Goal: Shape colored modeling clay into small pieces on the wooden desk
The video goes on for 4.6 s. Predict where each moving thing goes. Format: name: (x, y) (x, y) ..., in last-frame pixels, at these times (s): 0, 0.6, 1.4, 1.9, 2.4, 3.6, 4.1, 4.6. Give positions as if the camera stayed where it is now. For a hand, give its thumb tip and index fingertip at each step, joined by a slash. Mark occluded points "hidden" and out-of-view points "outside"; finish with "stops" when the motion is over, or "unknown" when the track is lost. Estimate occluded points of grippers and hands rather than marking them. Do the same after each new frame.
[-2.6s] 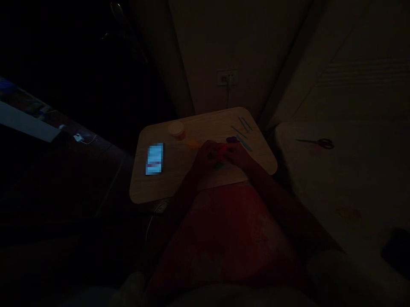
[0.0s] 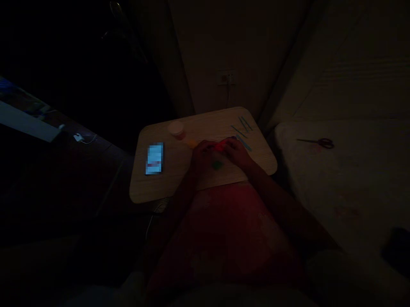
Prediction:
left hand: (215, 148)/(217, 146) (221, 152)/(218, 144) (225, 158)/(222, 145) (223, 156)/(222, 145) (223, 155)/(223, 148) (222, 155)/(224, 148) (216, 149)/(221, 145) (219, 150)/(220, 142)
right hand: (221, 145)/(220, 146) (221, 145)/(219, 153) (217, 150)/(219, 154) (219, 150)/(219, 155) (217, 151)/(217, 155) (214, 154)/(212, 154) (218, 148)/(213, 150) (217, 149)/(216, 151)

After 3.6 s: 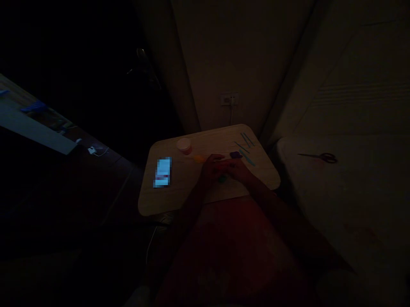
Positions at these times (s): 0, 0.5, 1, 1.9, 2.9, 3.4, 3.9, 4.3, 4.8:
left hand: (227, 169)/(229, 162) (222, 163)/(226, 160) (224, 165)/(225, 157) (222, 165)/(221, 164) (226, 168)/(227, 161) (224, 166)/(227, 161) (227, 169)/(225, 157) (227, 168)/(226, 161) (226, 168)/(225, 161)

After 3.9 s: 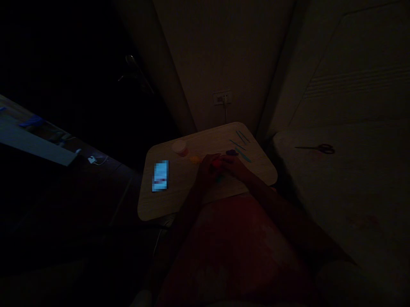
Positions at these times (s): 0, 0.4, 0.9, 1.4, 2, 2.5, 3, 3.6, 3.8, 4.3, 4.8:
left hand: (224, 168)/(221, 156) (223, 167)/(222, 159) (222, 166)/(221, 160) (224, 169)/(223, 162) (223, 168)/(224, 160) (223, 168)/(223, 160) (222, 169)/(222, 159) (223, 168)/(221, 158) (221, 167)/(220, 161) (220, 166)/(219, 166) (224, 168)/(223, 159)

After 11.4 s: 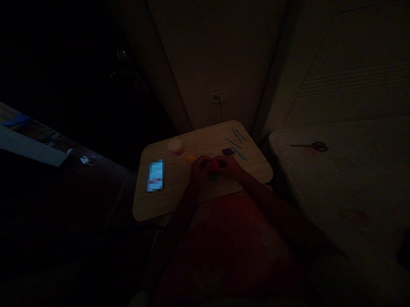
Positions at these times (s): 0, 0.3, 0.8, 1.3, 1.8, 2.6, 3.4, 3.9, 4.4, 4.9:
left hand: (212, 163)/(212, 163) (214, 162)/(213, 162) (219, 166)/(217, 154) (216, 164)/(214, 161) (215, 160)/(211, 168) (216, 162)/(213, 166) (213, 162)/(217, 159) (215, 163)/(217, 161) (213, 160)/(213, 167) (214, 160)/(213, 167)
right hand: (211, 170)/(210, 164) (212, 165)/(216, 169) (215, 160)/(217, 168) (214, 161)/(215, 168) (212, 168)/(214, 167) (213, 161)/(214, 167) (213, 162)/(209, 162) (214, 162)/(212, 165) stops

